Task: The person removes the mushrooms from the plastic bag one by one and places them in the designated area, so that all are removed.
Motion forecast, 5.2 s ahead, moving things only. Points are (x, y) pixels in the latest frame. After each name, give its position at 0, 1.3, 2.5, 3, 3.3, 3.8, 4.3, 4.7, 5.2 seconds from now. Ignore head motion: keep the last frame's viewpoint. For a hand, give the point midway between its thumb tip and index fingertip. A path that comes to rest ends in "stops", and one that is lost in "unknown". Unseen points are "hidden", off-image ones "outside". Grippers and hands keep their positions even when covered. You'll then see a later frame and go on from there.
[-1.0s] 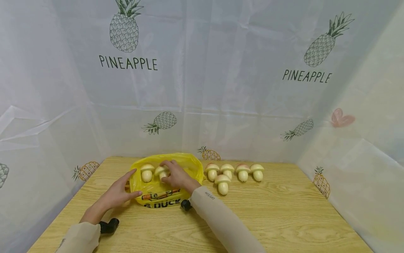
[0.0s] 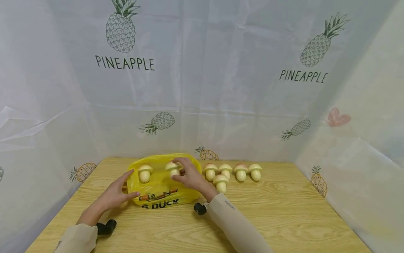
cream toy mushroom: (174, 169) (210, 170) (235, 175) (238, 178) (238, 180) (237, 183) stops
right hand: (171, 171) (211, 170) (237, 176) (239, 179) (238, 181) (239, 184) stops

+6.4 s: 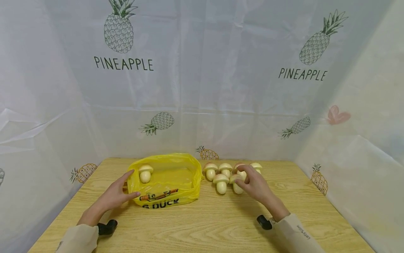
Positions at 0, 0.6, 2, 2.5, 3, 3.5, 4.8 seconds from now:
right hand: (237, 177) (222, 180) (164, 178) (154, 177) (149, 175) (144, 176) (139, 178)

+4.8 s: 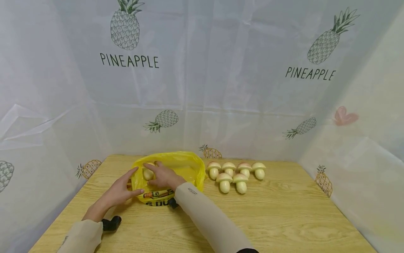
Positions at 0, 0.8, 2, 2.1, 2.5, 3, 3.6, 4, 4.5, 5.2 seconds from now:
cream toy mushroom: (148, 172) (151, 173) (153, 173) (151, 175) (150, 174) (153, 176) (154, 178) (155, 178) (157, 174) (170, 171)
right hand: (143, 176) (147, 175) (149, 176) (151, 176) (151, 178) (150, 174) (150, 180) (151, 181) (153, 177) (166, 174)

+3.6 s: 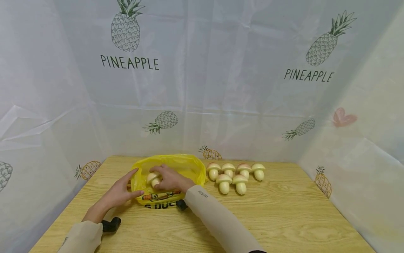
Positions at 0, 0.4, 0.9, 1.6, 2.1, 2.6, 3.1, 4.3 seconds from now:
cream toy mushroom: (153, 179) (155, 179) (157, 175) (170, 172) (186, 172) (204, 172) (225, 172) (256, 178)
right hand: (150, 182) (151, 182) (153, 178) (166, 174) (183, 174) (203, 173) (225, 173) (258, 179)

